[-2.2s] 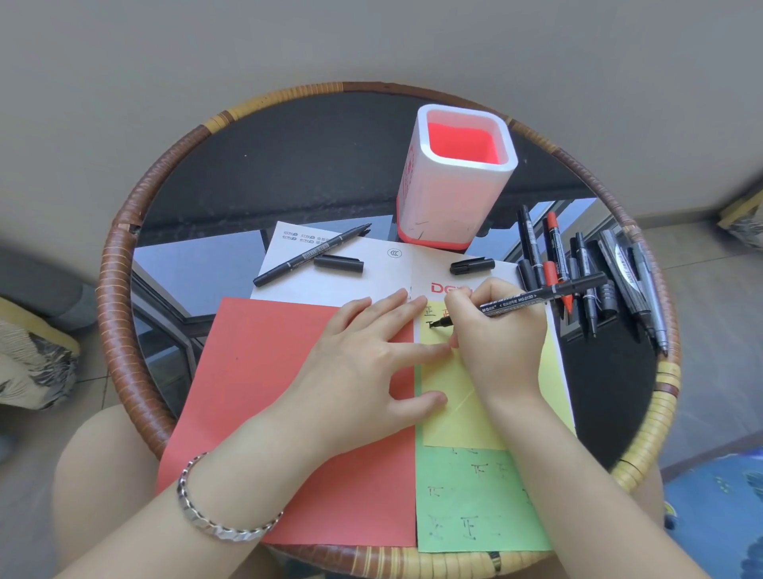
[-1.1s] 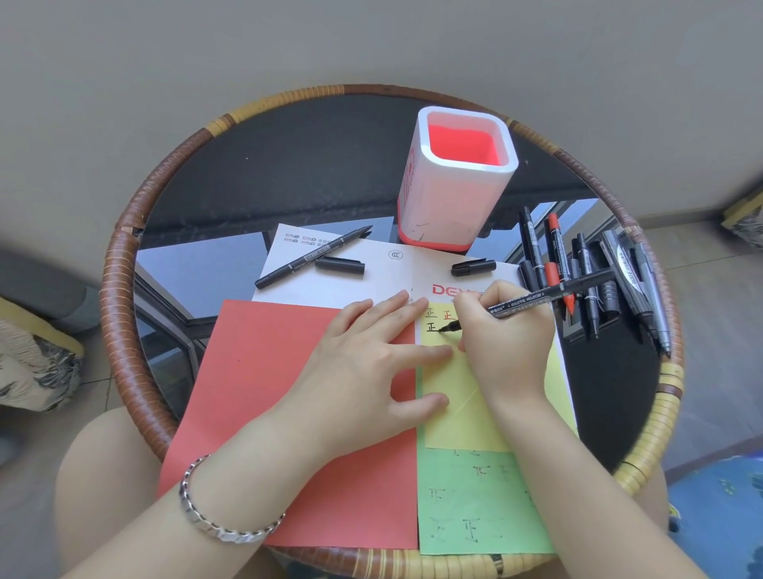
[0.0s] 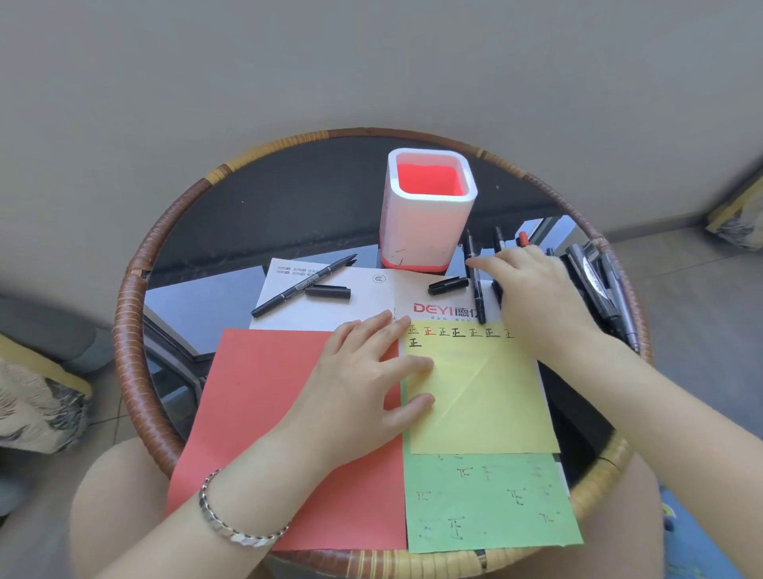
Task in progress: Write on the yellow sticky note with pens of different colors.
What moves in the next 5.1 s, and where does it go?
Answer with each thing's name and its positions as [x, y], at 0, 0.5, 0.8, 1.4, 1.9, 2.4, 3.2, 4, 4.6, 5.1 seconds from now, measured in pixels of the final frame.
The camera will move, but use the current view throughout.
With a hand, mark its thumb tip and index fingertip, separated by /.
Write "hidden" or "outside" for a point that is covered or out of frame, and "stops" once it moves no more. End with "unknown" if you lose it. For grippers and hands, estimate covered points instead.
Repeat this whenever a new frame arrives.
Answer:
black twin-tip pen: [500, 240] [498, 250] [503, 252] [495, 323] [493, 322] [488, 322] [493, 323] [495, 323] [501, 322] [495, 346]
right hand: [524, 288]/[478, 254] [501, 253]/[501, 241] [508, 258]/[502, 244] [458, 291]/[443, 301] [458, 306]/[472, 335] [450, 307]/[465, 338] [452, 310]/[463, 337] [451, 313]/[465, 339] [459, 319]/[473, 343] [452, 312]/[458, 311]

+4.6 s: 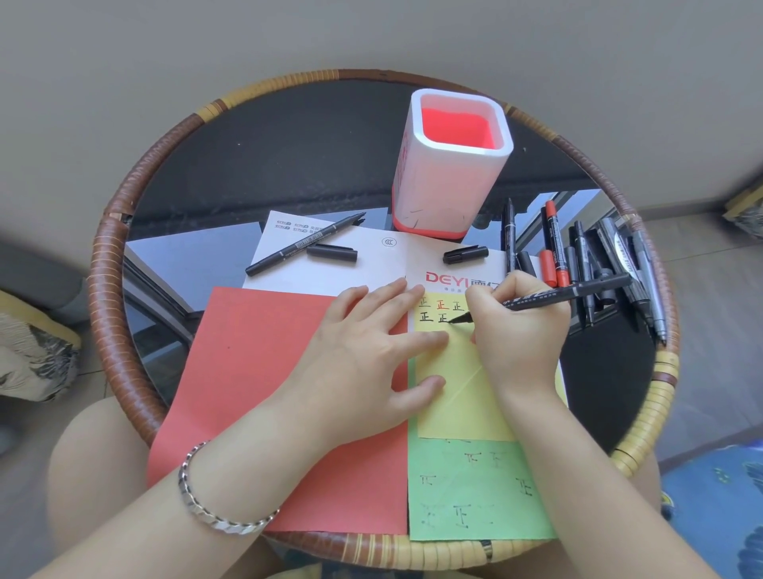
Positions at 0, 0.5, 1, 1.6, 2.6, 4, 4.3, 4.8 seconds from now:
black twin-tip pen: [540, 298] [531, 325] [569, 253] [526, 248] stops
red twin-tip pen: [557, 247] [557, 247] [557, 247] [564, 251] [577, 317] [563, 297] stops
right hand: [477, 291]/[492, 320] [475, 284]/[482, 283] [590, 269]/[554, 244] [570, 235]/[561, 216] [485, 272]/[480, 284] [486, 281]/[491, 314] [484, 288]/[493, 319] [485, 285]/[488, 315]

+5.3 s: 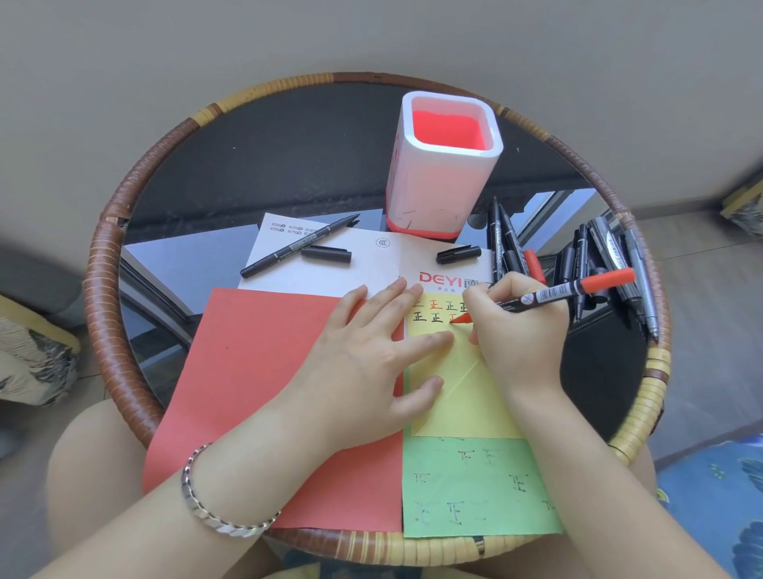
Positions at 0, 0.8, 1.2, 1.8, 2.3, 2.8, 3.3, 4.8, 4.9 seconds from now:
red twin-tip pen: [544, 296] [570, 332] [598, 266] [555, 260] stops
black twin-tip pen: [581, 269] [581, 269] [581, 269] [601, 263] [616, 254] [586, 299] [571, 303] stops
right hand: [476, 289]/[484, 317] [528, 305]/[501, 278] [599, 272]/[571, 251] [583, 275]/[581, 263] [592, 274]/[590, 255] [494, 267]/[499, 281] [509, 282]/[517, 319] [503, 290]/[511, 321] [505, 292]/[515, 323]

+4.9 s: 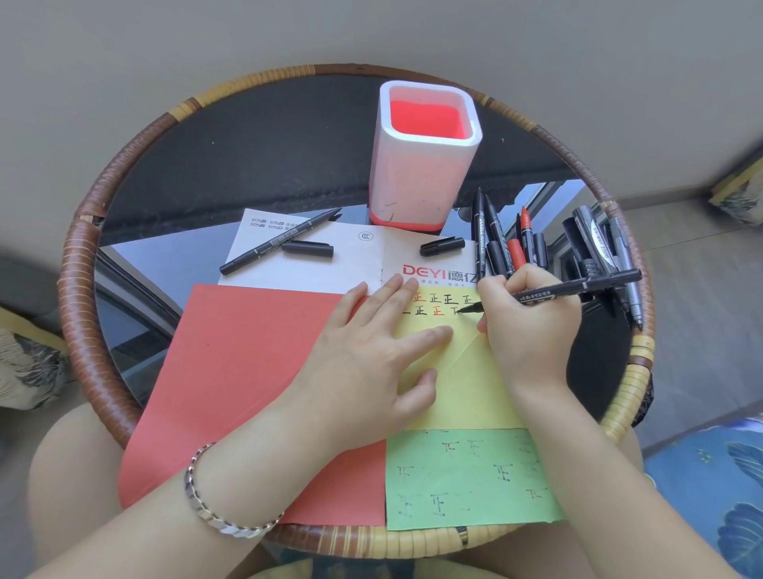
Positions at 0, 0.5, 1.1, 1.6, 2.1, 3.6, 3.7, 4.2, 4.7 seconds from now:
black twin-tip pen: [550, 293] [548, 293] [554, 292] [578, 326] [653, 269] [576, 251] stops
thick silver marker: [601, 252] [601, 252] [601, 252] [601, 252] hidden [572, 239] [572, 243] [629, 292] [569, 296]
left hand: [429, 371]/[441, 340] [429, 371]/[441, 340] [428, 371]/[440, 340] [437, 375]/[432, 350] [451, 367]/[456, 340] stops
right hand: [488, 282]/[498, 313] [485, 284]/[492, 313] [496, 288]/[502, 314] [502, 284]/[505, 282] [618, 280]/[595, 260] [575, 255]/[589, 236] [574, 259]/[586, 239] [546, 254]/[532, 275] [507, 283]/[520, 308]

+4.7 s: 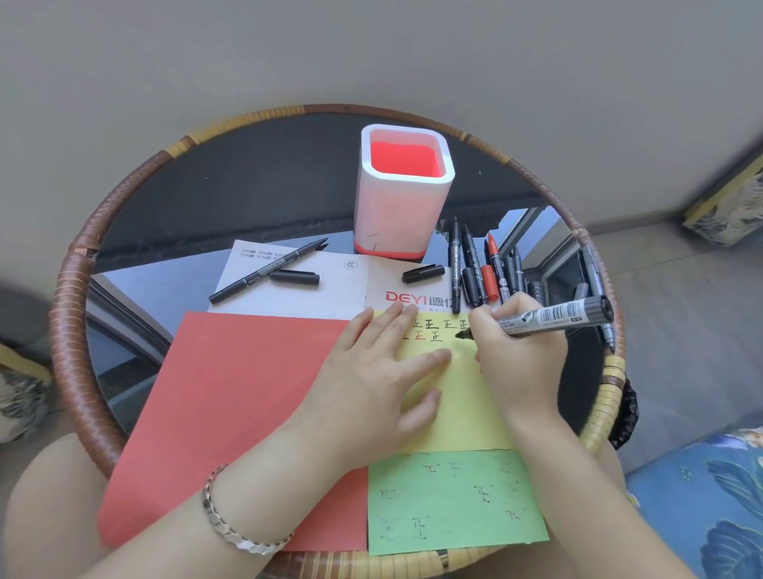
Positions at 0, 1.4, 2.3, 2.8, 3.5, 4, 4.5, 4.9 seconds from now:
thick silver marker: [539, 320] [554, 319] [550, 346] [572, 312] [591, 318] stops
slim gray pen: [598, 293] [598, 293] [598, 293] [598, 293] [619, 290] [556, 307] [548, 319] [539, 317]
right hand: [483, 308]/[496, 332] [492, 308]/[504, 335] [502, 323]/[510, 289] [600, 325]/[566, 295] [593, 289]/[597, 276] [471, 284]/[467, 286] [489, 298]/[496, 329] [485, 300]/[498, 332]

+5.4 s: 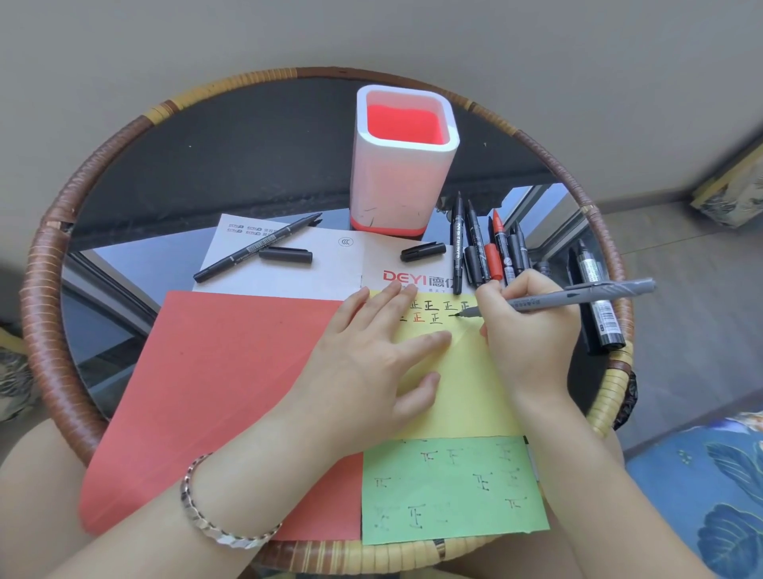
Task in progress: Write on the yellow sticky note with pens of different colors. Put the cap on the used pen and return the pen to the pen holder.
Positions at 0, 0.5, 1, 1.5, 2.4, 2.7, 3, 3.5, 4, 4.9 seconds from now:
slim gray pen: [554, 300] [561, 302] [557, 303] [553, 305] [743, 311] [739, 308] outside hidden hidden hidden
gray pen cap: hidden hidden hidden hidden hidden hidden [623, 283] [453, 293] [383, 289] [434, 320]
left hand: [432, 375]/[438, 346] [433, 373]/[438, 345] [433, 375]/[439, 346] [432, 374]/[438, 345] [433, 376]/[441, 350] [433, 375]/[440, 352] [431, 375]/[435, 348] [484, 303]/[483, 263] [400, 293]/[398, 290] [469, 332]/[484, 329]
right hand: [491, 281]/[500, 312] [484, 289]/[497, 318] [485, 285]/[497, 317] [481, 292]/[495, 320] [599, 282]/[589, 265] [596, 291]/[608, 279] [609, 292]/[634, 284] [462, 293]/[505, 270] [555, 217]/[511, 278] [544, 270]/[495, 315]

